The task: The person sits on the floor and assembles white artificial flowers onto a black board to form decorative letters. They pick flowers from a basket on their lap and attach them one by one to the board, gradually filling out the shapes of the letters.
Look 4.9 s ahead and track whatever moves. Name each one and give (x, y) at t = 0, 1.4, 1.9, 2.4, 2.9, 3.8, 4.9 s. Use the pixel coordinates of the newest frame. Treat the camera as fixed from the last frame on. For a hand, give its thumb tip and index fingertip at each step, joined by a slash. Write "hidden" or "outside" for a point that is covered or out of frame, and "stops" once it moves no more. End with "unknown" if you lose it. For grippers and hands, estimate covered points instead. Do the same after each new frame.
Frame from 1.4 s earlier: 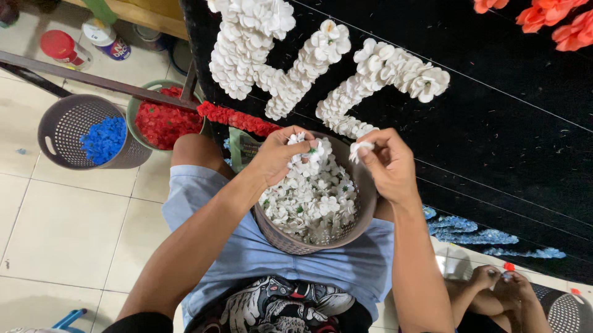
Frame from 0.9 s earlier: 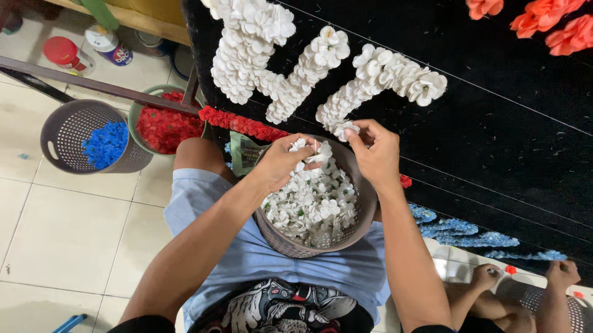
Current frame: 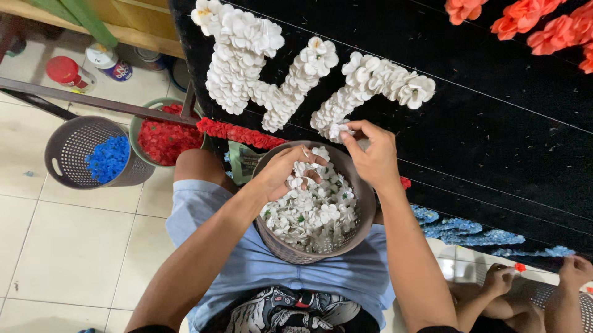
white artificial flower: (341, 130) (353, 114) hidden hidden hidden hidden hidden
white artificial flower: hidden (317, 159) (352, 152) hidden hidden hidden hidden
white artificial flower: hidden hidden (317, 153) (327, 158) (356, 120) hidden hidden
white artificial flower: hidden hidden hidden hidden hidden (317, 171) (363, 138)
left hand: (312, 158)/(313, 161) (319, 168)/(321, 150) (320, 154)/(318, 148) (326, 159)/(323, 154) (305, 227)/(313, 201) (316, 186)/(315, 161) (349, 125)/(320, 130)
right hand: (341, 133)/(343, 129) (349, 113)/(358, 121) (351, 148)/(353, 150) (351, 115)/(365, 123) (359, 119)/(357, 115) (310, 175)/(318, 170) (362, 136)/(359, 133)

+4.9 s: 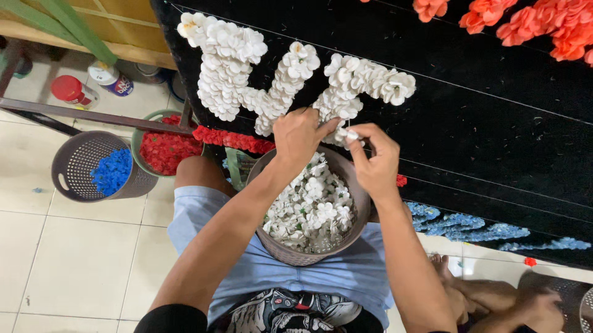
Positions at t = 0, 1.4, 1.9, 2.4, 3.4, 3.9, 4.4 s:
white artificial flower: (350, 137) (358, 97) hidden hidden hidden hidden hidden
white artificial flower: hidden (332, 155) (364, 123) (338, 152) (323, 159) (321, 163) (358, 107)
left hand: (338, 125)/(310, 131) (331, 160)/(331, 152) (330, 163)/(334, 153) (289, 243)/(299, 232) (314, 171)/(309, 163) (309, 165)/(309, 160) (323, 164)/(323, 151)
right hand: (349, 134)/(346, 132) (352, 97)/(358, 102) (358, 123)/(360, 122) (339, 155)/(337, 148) (324, 159)/(323, 161) (320, 164)/(317, 157) (362, 108)/(363, 106)

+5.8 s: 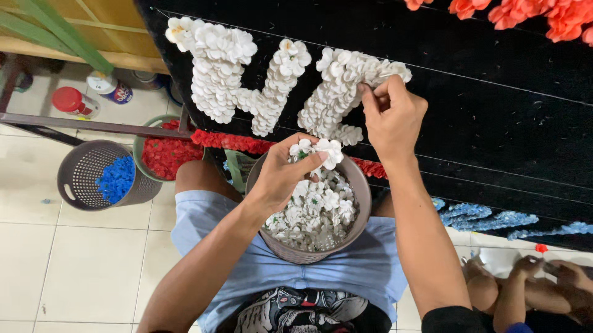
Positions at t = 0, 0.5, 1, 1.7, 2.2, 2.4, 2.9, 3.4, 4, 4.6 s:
white artificial flower: (329, 153) (400, 120) (409, 82) hidden hidden hidden hidden hidden hidden hidden
white artificial flower: hidden hidden (337, 165) (419, 103) (418, 81) hidden hidden hidden hidden hidden
white artificial flower: hidden hidden hidden hidden (337, 163) (342, 164) (374, 160) (357, 143) (353, 136) hidden
white artificial flower: hidden hidden hidden hidden hidden hidden hidden (329, 167) (367, 154) (362, 137)
left hand: (327, 157)/(322, 147) (329, 153)/(331, 146) (335, 164)/(336, 147) (321, 144)/(339, 147) (341, 171)/(343, 147) (347, 174)/(340, 149) (333, 168)/(330, 163) (328, 170)/(339, 152) (323, 165)/(349, 140) (322, 185)/(337, 158)
right hand: (364, 84)/(374, 100) (397, 120)/(401, 116) (405, 78)/(408, 81) (419, 104)/(422, 99) (413, 82)/(417, 98) (370, 149)/(369, 147) (375, 161)/(373, 156) (360, 146)/(357, 141) (367, 155)/(368, 152) (363, 146)/(369, 160)

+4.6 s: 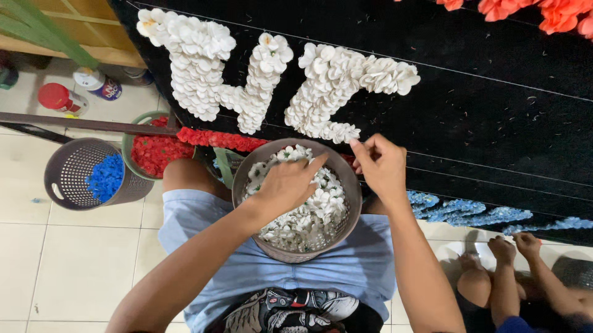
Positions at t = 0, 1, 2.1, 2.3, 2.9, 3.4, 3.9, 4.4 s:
white artificial flower: hidden (311, 187) (339, 171) (350, 163) (365, 153) (354, 144) (349, 134) hidden
white artificial flower: hidden hidden hidden hidden hidden hidden (330, 170) (396, 127)
left hand: (312, 184)/(327, 155) (306, 185)/(305, 181) (305, 179)/(304, 170) (309, 174)/(320, 163) (340, 138)/(353, 129) (321, 175)/(325, 172) (322, 170)/(325, 158) (312, 158)/(341, 132)
right hand: (352, 143)/(358, 158) (309, 196)/(309, 185) (324, 181)/(330, 167) (345, 163)/(338, 160) (361, 155)/(363, 152) (353, 146)/(355, 143) (339, 154)/(353, 156) (395, 128)/(399, 125)

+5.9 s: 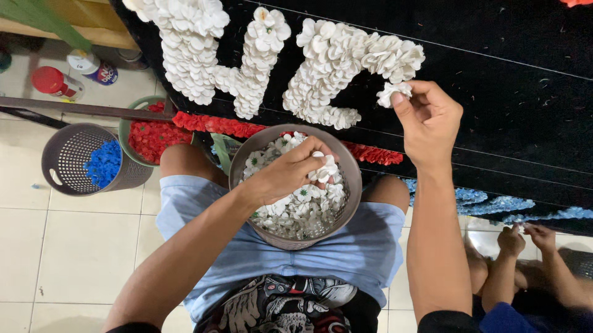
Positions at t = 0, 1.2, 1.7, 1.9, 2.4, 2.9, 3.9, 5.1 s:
white artificial flower: (323, 168) (340, 102) hidden hidden hidden hidden hidden hidden
white artificial flower: hidden (316, 158) (316, 156) (331, 151) (369, 126) (342, 101) hidden hidden
white artificial flower: hidden hidden hidden hidden hidden (319, 141) (351, 93) hidden
white artificial flower: hidden hidden hidden hidden hidden hidden (319, 145) (379, 136)
left hand: (324, 160)/(332, 158) (314, 164)/(319, 154) (325, 163)/(322, 129) (325, 158)/(331, 140) (334, 91)/(346, 82) (311, 138)/(312, 134) (318, 146)/(322, 134) (286, 135)/(311, 105)
right hand: (396, 90)/(399, 87) (344, 101)/(345, 98) (314, 161)/(319, 159) (333, 148)/(336, 157) (366, 128)/(370, 123) (339, 98)/(342, 95) (351, 90)/(351, 92) (377, 135)/(378, 130)

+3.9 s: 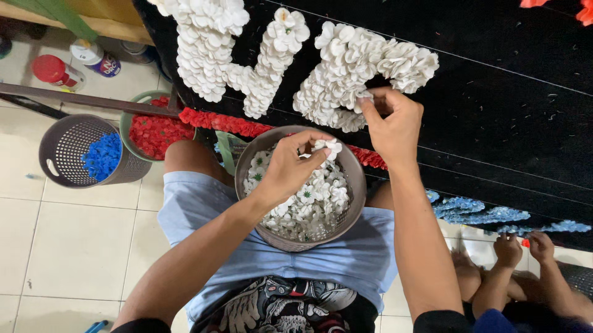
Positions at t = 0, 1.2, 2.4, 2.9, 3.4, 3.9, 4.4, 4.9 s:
gray-brown basket of white flowers: (300, 188) (300, 188) (300, 188) (300, 188) (300, 188) (304, 194) (322, 202) (359, 211)
white artificial flower: (329, 148) (388, 142) (394, 131) stops
left hand: (328, 149)/(333, 138) (296, 137)/(323, 108) (321, 211)/(325, 195) (330, 194)/(333, 182) (316, 217)/(318, 211) (318, 229)/(315, 230) (323, 247)/(319, 243) (370, 245)/(388, 238)
right hand: (363, 96)/(363, 97) (386, 141)/(388, 137) (395, 132)/(400, 132) (416, 90)/(417, 89) (325, 154)/(333, 158) (333, 170)/(354, 144) (372, 173)/(380, 161) (399, 179)/(407, 165)

